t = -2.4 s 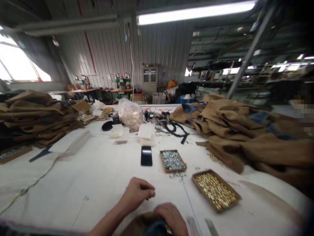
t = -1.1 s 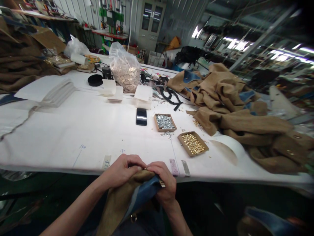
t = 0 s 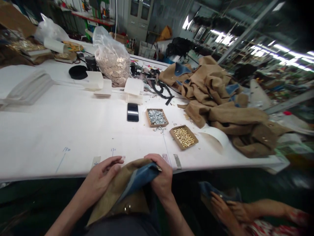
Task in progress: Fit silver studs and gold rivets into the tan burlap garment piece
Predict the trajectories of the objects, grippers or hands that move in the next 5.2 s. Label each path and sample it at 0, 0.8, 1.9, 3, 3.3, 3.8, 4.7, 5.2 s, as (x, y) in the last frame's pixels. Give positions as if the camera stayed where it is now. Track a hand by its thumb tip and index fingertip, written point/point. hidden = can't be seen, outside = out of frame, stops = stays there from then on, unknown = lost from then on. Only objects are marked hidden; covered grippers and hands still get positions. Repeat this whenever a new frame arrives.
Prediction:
tan burlap piece with blue lining: (127, 191) (140, 176) (140, 171) (152, 148) (148, 144) (153, 140) (153, 145) (153, 146)
left hand: (121, 166)/(123, 159) (131, 151)/(131, 140) (112, 184)/(116, 190) (123, 149)/(129, 155) (122, 138)/(127, 144) (153, 170)/(147, 158) (141, 163)/(136, 154) (142, 158)/(138, 155)
right hand: (150, 165)/(147, 160) (153, 154)/(152, 142) (164, 150)/(159, 137) (137, 148)/(133, 146) (134, 149)/(130, 148) (140, 152)/(135, 148) (160, 117)/(159, 116) (165, 114)/(162, 112)

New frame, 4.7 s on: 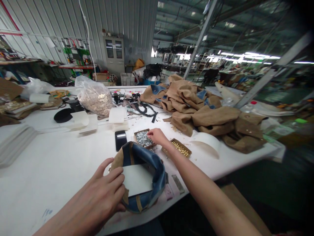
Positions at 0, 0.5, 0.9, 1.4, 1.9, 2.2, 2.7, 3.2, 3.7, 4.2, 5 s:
tan burlap piece with blue lining: (139, 177) (139, 179) (139, 180) (138, 180) (138, 180) (140, 181) (137, 176) (136, 176) (138, 179) (137, 178) (138, 183)
pinch of small silver studs: hidden (149, 132) (150, 135) (151, 137) (151, 136) (145, 143) (136, 153) (125, 164) hidden hidden hidden
left hand: (130, 206)/(122, 196) (129, 199)/(123, 197) (126, 193)/(124, 198) (125, 192)/(124, 196) (125, 191)/(123, 196) (132, 212)/(123, 198) (128, 198)/(125, 194) (125, 195)/(123, 193) (130, 211)/(119, 200) (119, 174)/(117, 168) (120, 170)/(114, 164)
right hand: (148, 137)/(147, 137) (151, 134)/(148, 133) (151, 133)/(151, 135) (151, 136)/(151, 137) (150, 136)/(153, 138) (136, 150)/(139, 155) (126, 168)/(125, 169) (128, 159)/(124, 163) (121, 169)/(122, 170) (122, 172)/(121, 171) (125, 174)/(121, 176)

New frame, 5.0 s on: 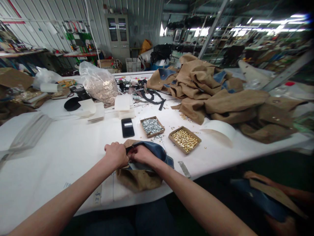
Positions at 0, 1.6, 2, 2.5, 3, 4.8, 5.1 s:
left hand: (127, 154)/(121, 149) (126, 154)/(120, 152) (123, 155)/(120, 153) (122, 157)/(121, 154) (121, 157)/(121, 156) (119, 157)/(121, 156) (118, 157)/(121, 157)
right hand: (132, 158)/(128, 159) (129, 159)/(125, 161) (128, 156)/(125, 156) (127, 160)/(124, 158) stops

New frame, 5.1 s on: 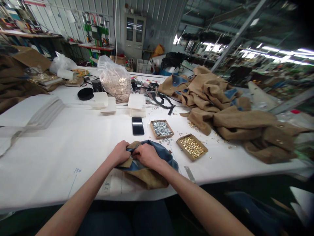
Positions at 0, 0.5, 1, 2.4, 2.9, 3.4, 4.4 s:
right hand: (136, 156)/(133, 156) (136, 154)/(133, 153) (137, 148)/(135, 142) (139, 154)/(140, 154) (135, 153)/(136, 154) stops

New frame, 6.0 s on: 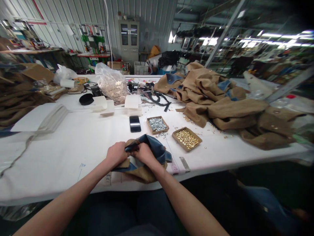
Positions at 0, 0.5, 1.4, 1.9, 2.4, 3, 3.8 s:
tan burlap piece with blue lining: (142, 161) (144, 162) (141, 170) (139, 172) (134, 183) (134, 185) (145, 193)
left hand: (129, 153)/(125, 150) (126, 155)/(125, 152) (123, 159)/(127, 157) (117, 173)/(126, 161) (124, 183)/(125, 172) (126, 182)/(127, 173) (119, 181)/(127, 173)
right hand: (131, 155)/(131, 154) (136, 157)/(133, 157) (138, 153)/(136, 151) (138, 160)/(136, 164) (137, 177)/(133, 182) (142, 192)/(133, 180) (184, 140)/(187, 140)

